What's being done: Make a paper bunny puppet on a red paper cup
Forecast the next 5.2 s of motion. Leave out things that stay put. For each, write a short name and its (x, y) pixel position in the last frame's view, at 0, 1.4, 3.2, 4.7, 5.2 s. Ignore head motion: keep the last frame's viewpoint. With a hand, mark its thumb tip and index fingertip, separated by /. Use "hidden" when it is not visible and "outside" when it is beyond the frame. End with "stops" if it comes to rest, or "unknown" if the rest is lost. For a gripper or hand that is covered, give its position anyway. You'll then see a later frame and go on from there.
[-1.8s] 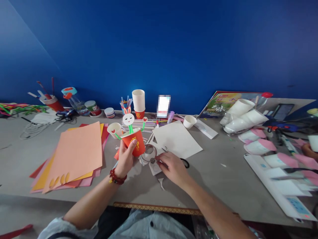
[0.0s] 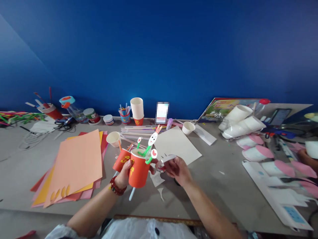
red paper cup with bunny puppet: (139, 170) (139, 172) (146, 169) (145, 176) (159, 186)
roll of white double-sided tape: (168, 159) (162, 167) hidden (149, 154) (161, 163)
left hand: (131, 160)/(149, 158) (132, 162)/(153, 162) (138, 168)/(145, 158) (141, 185)/(145, 159) (155, 203)/(160, 176)
right hand: (174, 158)/(174, 168) (169, 160)/(169, 171) (161, 163)/(160, 164) (157, 161)/(156, 164) (172, 164)/(173, 153)

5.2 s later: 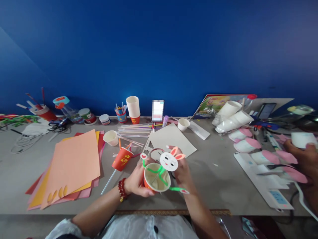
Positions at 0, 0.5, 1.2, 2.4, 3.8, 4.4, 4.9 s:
red paper cup with bunny puppet: (156, 179) (150, 163) (149, 162) stops
roll of white double-sided tape: (157, 156) (210, 155) (213, 163) stops
left hand: (153, 194)/(157, 170) (152, 164)/(150, 149) (155, 166)/(151, 151) (154, 165)/(150, 150) (154, 167)/(150, 150) (154, 166)/(150, 151) (154, 167)/(152, 152)
right hand: (168, 157)/(169, 148) (215, 150)/(223, 148) (154, 155)/(153, 158) (155, 156)/(152, 159) (154, 163)/(146, 156) (154, 161)/(147, 156) (155, 162)/(150, 154)

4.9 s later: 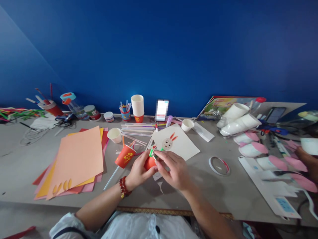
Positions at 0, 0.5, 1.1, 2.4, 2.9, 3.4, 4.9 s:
red paper cup with bunny puppet: (151, 162) (150, 163) (153, 164) (152, 169) stops
left hand: (157, 166)/(155, 151) (144, 149)/(157, 156) (148, 158)/(147, 148) (155, 161)/(157, 163) (157, 163)/(158, 164) stops
right hand: (159, 161)/(154, 153) (174, 163)/(177, 155) (168, 163)/(164, 162) (163, 162)/(161, 164) (162, 162)/(163, 167) (162, 162)/(164, 167) (165, 159)/(166, 165)

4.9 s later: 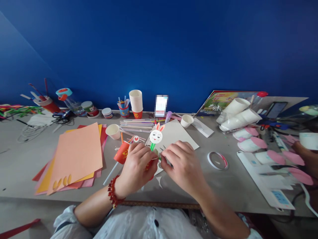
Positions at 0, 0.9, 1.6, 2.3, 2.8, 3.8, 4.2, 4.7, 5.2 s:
red paper cup with bunny puppet: (152, 165) (152, 158) (154, 163) (156, 163) (156, 162) (154, 159) stops
left hand: (156, 158)/(157, 161) (155, 159)/(158, 161) (159, 166)/(163, 168) (159, 168)/(165, 169) (160, 167)/(164, 169) (158, 161)/(160, 164) stops
right hand: (163, 155)/(165, 160) (182, 162)/(180, 163) (170, 168)/(167, 168) (168, 161)/(167, 166) (168, 160)/(168, 166) (168, 161)/(168, 162) (166, 157)/(168, 160) stops

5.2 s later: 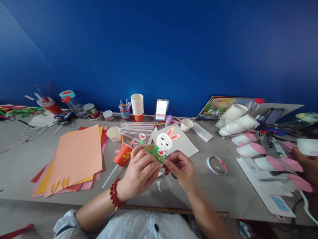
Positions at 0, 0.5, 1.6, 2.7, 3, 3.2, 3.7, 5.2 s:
left hand: (158, 166)/(162, 168) (159, 165)/(162, 167) (160, 166)/(163, 167) (161, 162)/(164, 160) (159, 161)/(162, 161) (159, 161)/(162, 162) (161, 164)/(165, 163) (142, 142)/(147, 139)
right hand: (165, 160)/(168, 163) (165, 159)/(168, 161) (169, 161)/(170, 161) (154, 169)/(160, 148) (166, 164)/(167, 152) (171, 160)/(171, 159) (168, 160)/(170, 160) (168, 155)/(165, 156)

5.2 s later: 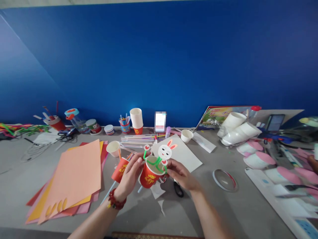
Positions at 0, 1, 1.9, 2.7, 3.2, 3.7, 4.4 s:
red paper cup with bunny puppet: (151, 174) (150, 183) (150, 178) stops
left hand: (140, 157)/(146, 153) (145, 180)/(151, 164) (144, 170)/(148, 162) (145, 172)/(147, 160) (145, 172)/(148, 159) (143, 171)/(146, 159) (149, 177)/(147, 157)
right hand: (168, 170)/(165, 171) (165, 176)/(162, 174) (162, 167)/(163, 166) (162, 167)/(163, 167) (163, 169)/(164, 170) (163, 166)/(163, 166) (165, 171)/(164, 170)

